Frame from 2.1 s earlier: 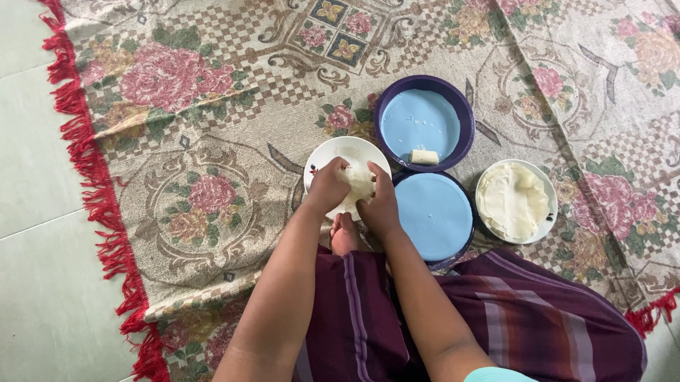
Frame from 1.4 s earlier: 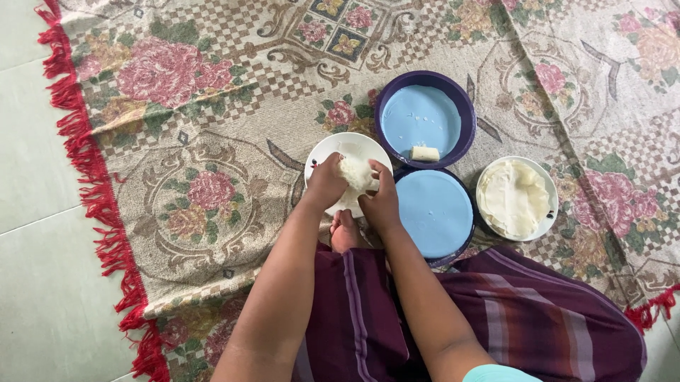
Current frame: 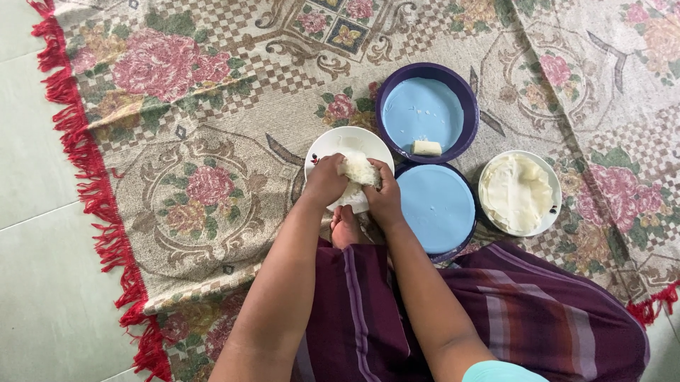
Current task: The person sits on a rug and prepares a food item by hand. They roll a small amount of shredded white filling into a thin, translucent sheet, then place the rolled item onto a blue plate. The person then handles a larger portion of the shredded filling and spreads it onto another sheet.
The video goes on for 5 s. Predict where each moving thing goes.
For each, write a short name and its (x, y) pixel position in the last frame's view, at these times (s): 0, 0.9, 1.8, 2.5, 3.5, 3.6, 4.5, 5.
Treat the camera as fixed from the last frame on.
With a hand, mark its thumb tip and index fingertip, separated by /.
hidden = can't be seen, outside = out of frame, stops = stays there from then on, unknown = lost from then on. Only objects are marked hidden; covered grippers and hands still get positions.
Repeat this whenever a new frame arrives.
left hand: (344, 178)/(346, 163) (339, 171)/(353, 155) (343, 174)/(348, 158) (348, 177)/(347, 173) (356, 169)/(343, 167) (356, 165)/(350, 163) (361, 157)/(347, 154) (350, 175)/(341, 167)
right hand: (368, 184)/(367, 159) (361, 183)/(376, 157) (357, 182)/(360, 174) (356, 178)/(359, 169) (357, 178)/(360, 173) (360, 175)/(358, 165) (365, 179)/(363, 160) (356, 186)/(366, 163)

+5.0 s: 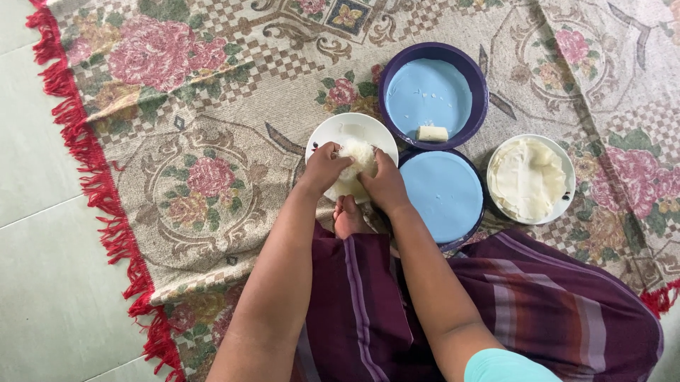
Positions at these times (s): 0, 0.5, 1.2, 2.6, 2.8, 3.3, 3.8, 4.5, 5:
left hand: (353, 163)/(344, 155) (350, 156)/(350, 150) (351, 175)/(338, 145) (343, 161)/(349, 147) (346, 158)/(351, 143) (344, 171)/(347, 154) (354, 174)/(337, 141) (352, 176)/(337, 153) (346, 166)/(336, 141)
right hand: (359, 174)/(370, 150) (357, 182)/(365, 149) (352, 186)/(363, 142) (354, 167)/(366, 145) (368, 163)/(370, 152) (356, 173)/(360, 155) (360, 173)/(369, 141) (351, 182)/(363, 145) (358, 172)/(371, 142)

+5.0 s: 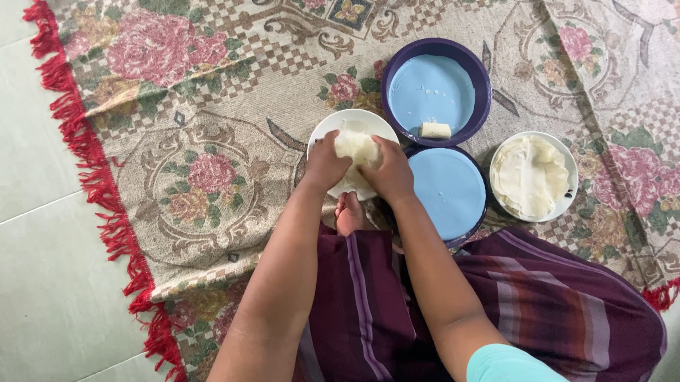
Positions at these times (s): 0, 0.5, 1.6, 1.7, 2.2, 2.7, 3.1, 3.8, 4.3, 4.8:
left hand: (348, 160)/(337, 135) (356, 141)/(347, 135) (346, 147)/(342, 134) (351, 156)/(348, 144) (358, 161)/(346, 164) (345, 140)/(343, 150) (335, 117)/(338, 118) (366, 136)/(350, 122) (450, 205)/(440, 153) (504, 244)/(497, 193)
right hand: (359, 166)/(373, 136) (362, 154)/(373, 137) (364, 156)/(369, 139) (363, 161)/(363, 147) (356, 169)/(351, 167) (376, 157)/(372, 150) (372, 155)/(385, 120) (460, 218)/(492, 163) (501, 251)/(548, 195) (649, 283)/(655, 212)

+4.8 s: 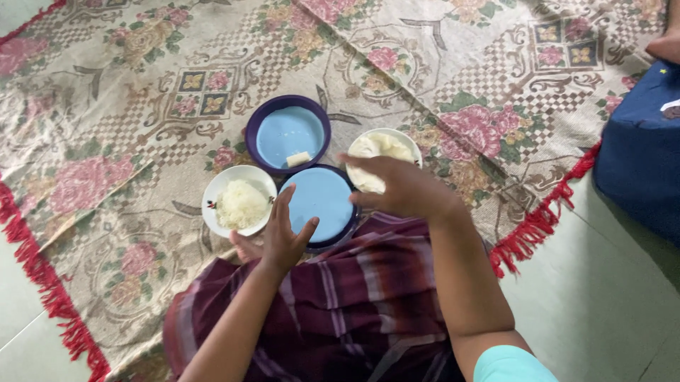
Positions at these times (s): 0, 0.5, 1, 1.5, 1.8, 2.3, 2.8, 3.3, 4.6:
thin translucent wrapper sheet: (379, 155) (379, 155) (379, 155) (376, 162) (374, 163) (374, 162) (377, 158) (378, 160) (310, 193)
left hand: (316, 219)/(293, 186) (342, 231)/(327, 205) (374, 171)/(357, 161) (380, 180)/(360, 168) (380, 180)/(361, 170) (382, 180)/(370, 167) (390, 183)/(380, 172) (385, 179)/(376, 174) (293, 212)/(293, 206)
right hand: (346, 203)/(341, 157) (397, 158)/(398, 136) (413, 152)/(409, 145) (405, 156)/(405, 145) (400, 159)/(400, 145) (397, 158)/(396, 150) (394, 160)/(392, 154) (393, 150)/(391, 152) (332, 185)/(330, 177)

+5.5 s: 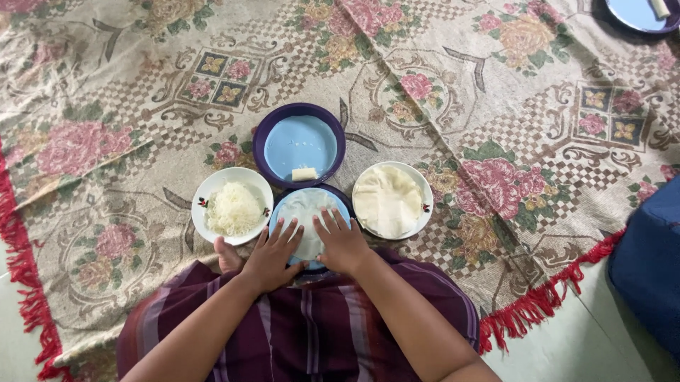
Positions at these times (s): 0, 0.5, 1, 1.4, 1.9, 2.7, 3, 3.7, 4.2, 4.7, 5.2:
left hand: (310, 263)/(304, 229) (308, 262)/(301, 234) (307, 258)/(297, 231) (307, 257)/(296, 230) (305, 259)/(296, 231) (306, 260)/(300, 239) (308, 259)/(304, 242) (304, 253)/(302, 239) stops
right hand: (318, 257)/(315, 219) (322, 260)/(319, 228) (323, 261)/(323, 230) (324, 258)/(323, 227) (324, 257)/(323, 227) (323, 267)/(321, 245) (319, 270)/(318, 251) (323, 266)/(321, 244) (325, 262)/(325, 236) (324, 260)/(322, 229) (325, 262)/(322, 231)

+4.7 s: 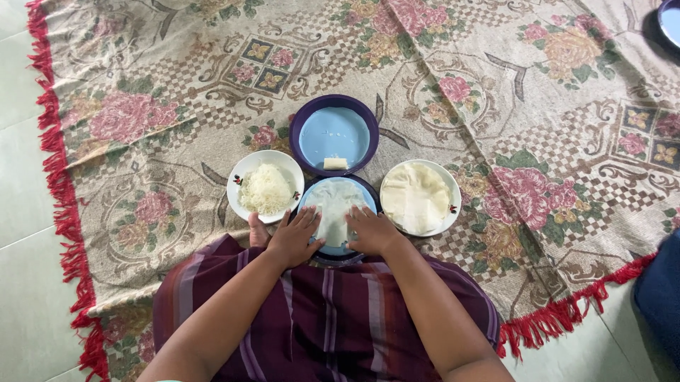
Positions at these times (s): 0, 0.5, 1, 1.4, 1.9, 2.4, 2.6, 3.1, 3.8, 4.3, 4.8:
thin translucent wrapper sheet: (335, 211) (334, 213) (334, 218) (335, 218) (335, 220) (335, 220) (334, 220) (335, 230) stops
right hand: (346, 247)/(346, 217) (347, 249)/(346, 220) (346, 245)/(343, 221) (348, 250)/(347, 221) (347, 247)/(345, 217) (344, 243)/(341, 211) (343, 246)/(341, 215) (345, 250)/(342, 221) (342, 253)/(336, 226) stops

